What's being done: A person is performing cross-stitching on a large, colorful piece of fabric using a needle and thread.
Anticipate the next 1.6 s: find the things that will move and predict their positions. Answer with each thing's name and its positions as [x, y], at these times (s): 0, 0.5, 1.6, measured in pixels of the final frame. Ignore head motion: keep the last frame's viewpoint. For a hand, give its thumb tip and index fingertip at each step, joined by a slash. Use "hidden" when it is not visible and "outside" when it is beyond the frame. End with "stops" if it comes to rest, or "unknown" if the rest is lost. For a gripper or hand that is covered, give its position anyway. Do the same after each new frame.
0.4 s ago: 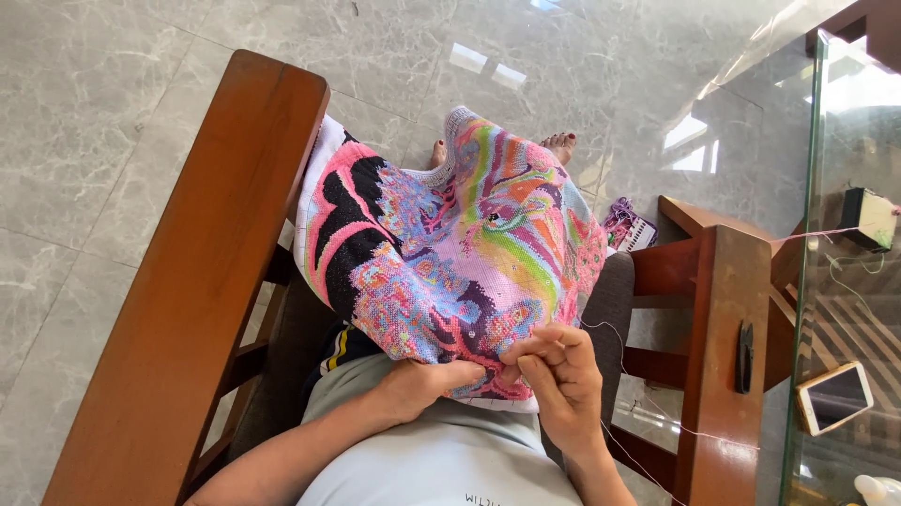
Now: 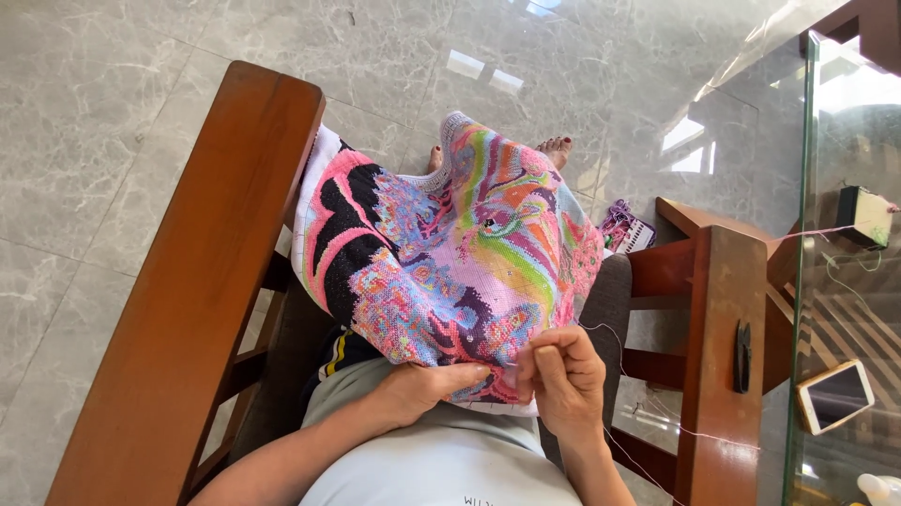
needle with pink thread: [512, 368] [573, 360] [605, 358]
left hand: [488, 370]/[501, 357] [485, 368]/[495, 343] [486, 363]/[494, 339]
right hand: [544, 347]/[536, 350] [615, 351]/[605, 344] [654, 366]/[645, 362]

